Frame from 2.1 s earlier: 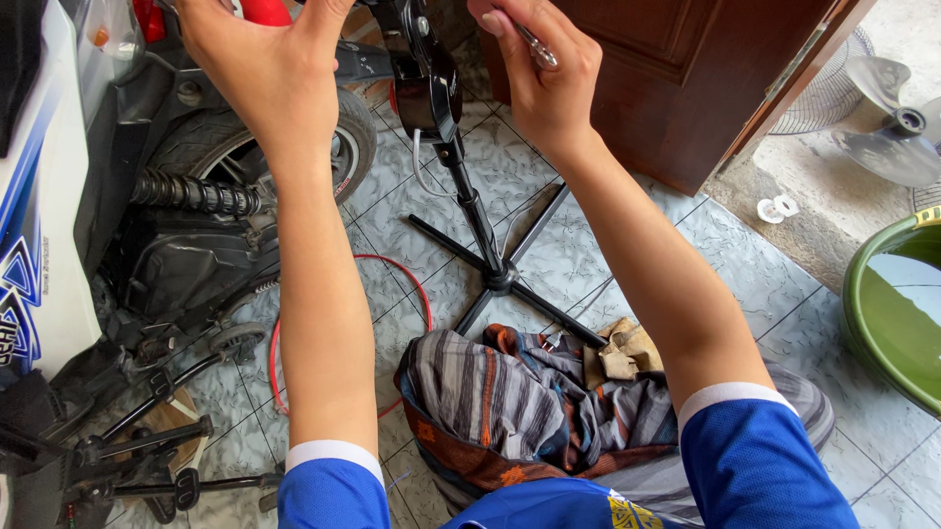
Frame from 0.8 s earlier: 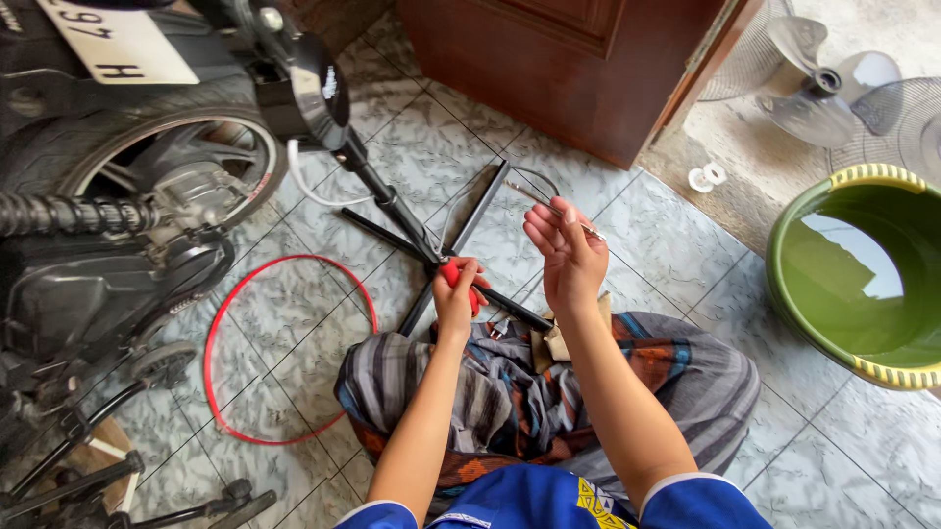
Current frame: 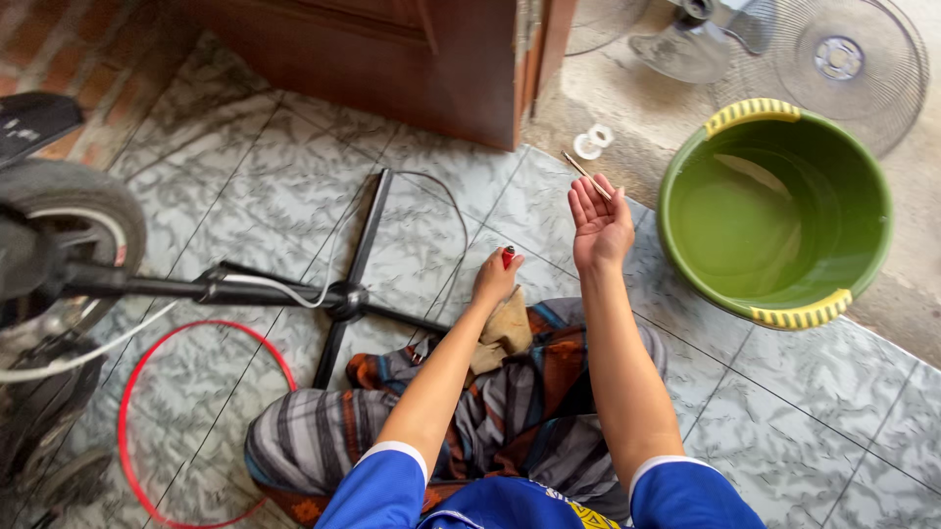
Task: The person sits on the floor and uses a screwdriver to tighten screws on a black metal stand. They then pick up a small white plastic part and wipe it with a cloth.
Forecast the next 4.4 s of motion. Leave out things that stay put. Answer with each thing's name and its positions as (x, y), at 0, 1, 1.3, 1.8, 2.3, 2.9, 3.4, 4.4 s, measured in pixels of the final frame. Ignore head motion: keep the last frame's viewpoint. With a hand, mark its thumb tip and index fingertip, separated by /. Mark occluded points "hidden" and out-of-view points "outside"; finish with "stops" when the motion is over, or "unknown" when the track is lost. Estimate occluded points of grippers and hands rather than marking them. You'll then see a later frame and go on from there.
red screwdriver handle: (507, 257) (511, 251) (511, 249) (510, 250) (510, 250) (510, 253) (511, 255) (538, 264)
metal screwdriver shaft: (588, 176) (594, 57) (592, 75) (604, 61) (589, 71) (583, 105) (578, 131) (535, 239)
left hand: (523, 253)/(508, 252) (522, 249)/(512, 260) (520, 247)/(511, 260) (520, 247)/(511, 260) (520, 248)/(512, 262) (518, 249)/(510, 264) (519, 256)/(506, 260) (391, 292)/(392, 294)
right hand: (625, 192)/(598, 178) (608, 68)/(599, 53) (612, 83)/(595, 70) (643, 74)/(607, 63) (615, 91)/(589, 85) (614, 121)/(600, 111) (595, 160)/(590, 140) (515, 264)/(543, 252)

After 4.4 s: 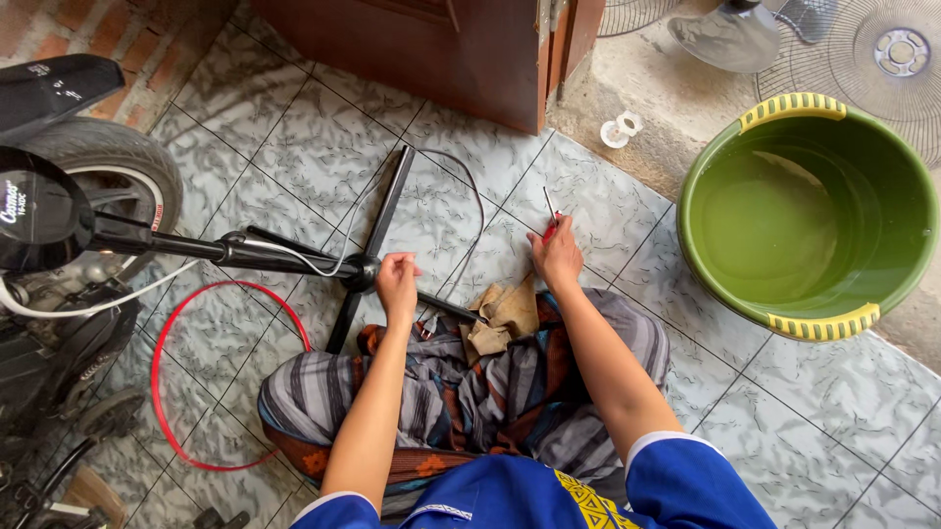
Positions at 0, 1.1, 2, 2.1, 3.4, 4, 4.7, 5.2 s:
black metal fan stand: (235, 251) (242, 245) (167, 209) (168, 211) (173, 181) (239, 202) (280, 207) (270, 191)
left hand: (405, 254)/(406, 256) (315, 241)/(315, 248) (276, 212)/(278, 221) (276, 212)/(278, 219) (281, 208)/(277, 206) (312, 225)/(305, 221) (337, 223)/(332, 211) (334, 225)/(329, 217)
right hand: (528, 231)/(557, 219) (540, 234)/(566, 214) (548, 235)/(574, 216) stops

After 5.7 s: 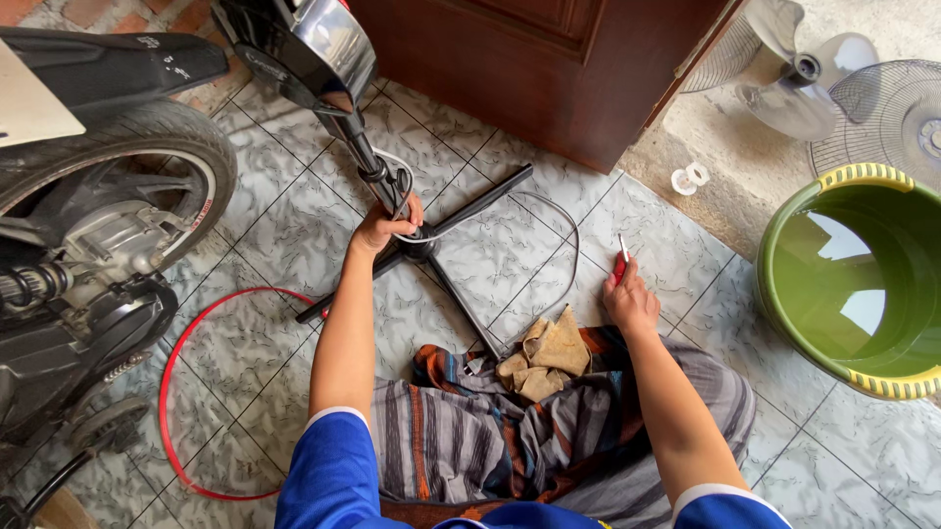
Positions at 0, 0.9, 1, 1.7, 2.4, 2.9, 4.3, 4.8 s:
red screwdriver handle: (620, 266) (622, 267) (622, 266) (630, 284) stops
metal screwdriver shaft: (623, 250) (625, 250) (627, 249) (655, 274) stops
black metal fan stand: (382, 179) (376, 169) (375, 165) (371, 161) (371, 161) (371, 161) (372, 145) (383, 141)
grey power cord with plug: (541, 198) (541, 198) (541, 198) (541, 198) (553, 210) (556, 217) (570, 316) (637, 280)
left hand: (412, 232)/(408, 223) (416, 226)/(419, 212) (413, 221)/(414, 203) (465, 291)/(423, 278) (497, 314)/(457, 303) (433, 238)/(367, 228) (396, 128)/(384, 138) (402, 126)/(394, 135)
right hand: (608, 279)/(632, 257) (608, 276)/(633, 260) (605, 278)/(633, 261) (515, 347)/(510, 327) (516, 340)/(517, 328) (519, 344)/(509, 335) (543, 302)/(540, 295) (598, 270)/(572, 271)

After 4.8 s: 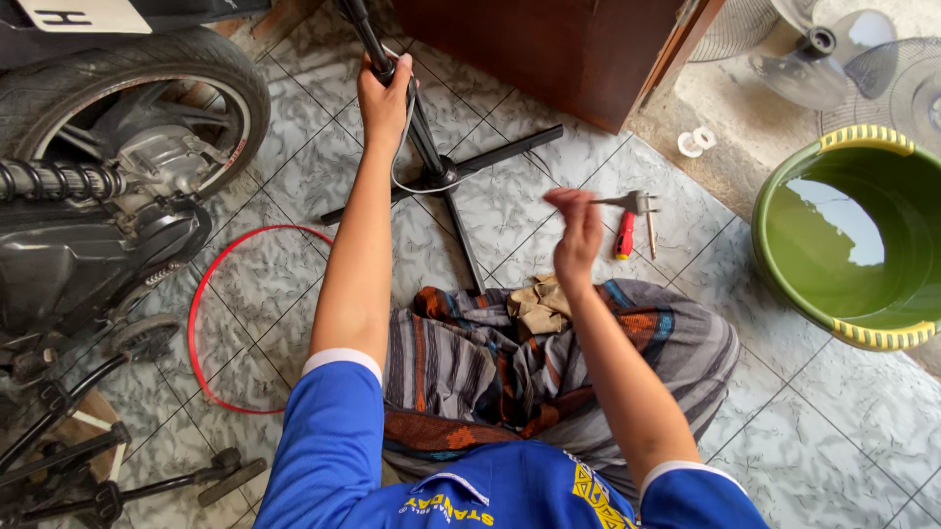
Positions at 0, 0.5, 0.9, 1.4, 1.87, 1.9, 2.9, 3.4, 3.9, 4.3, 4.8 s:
black metal fan stand: (387, 73) (331, 83) (364, 83) (365, 88) stops
grey power cord with plug: (615, 201) (581, 141) (547, 229) (484, 162) (413, 178) (410, 177) (359, 306) (320, 253) stops
tan cloth: (540, 304) (540, 304) (540, 304) (540, 304) (540, 304) (540, 304) (540, 304) (528, 302) (536, 311) (563, 340) (611, 348)
left hand: (405, 58)/(397, 68) (339, 53)/(341, 71) (378, 57)/(374, 74) (389, 70)/(378, 81) (367, 109)/(356, 94) (362, 118)/(351, 102) (306, 246)/(301, 252) (338, 271)/(310, 261) (512, 316)/(514, 306) (528, 333)/(527, 334) (620, 375)/(621, 357)
right hand: (580, 198)/(557, 200) (679, 135)/(659, 149) (627, 117)/(601, 138) (464, 192)/(460, 196) (399, 205)/(387, 202) (395, 206)/(384, 203) (501, 277)/(495, 275) (534, 286)/(533, 278) (559, 300)/(561, 290) (584, 351)/(586, 331) (631, 394)/(631, 368)

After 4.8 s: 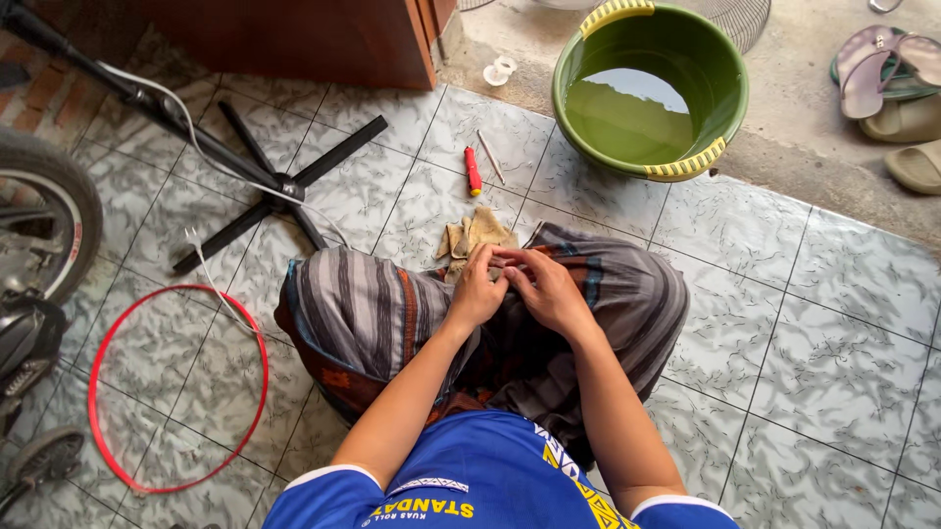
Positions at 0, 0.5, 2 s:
tan cloth: (476, 240) (496, 249) (495, 224)
left hand: (509, 267)/(505, 252) (462, 173)/(451, 156) (503, 80)/(493, 65)
right hand: (508, 271)/(501, 250) (503, 231)/(517, 208) (506, 198)/(487, 191)

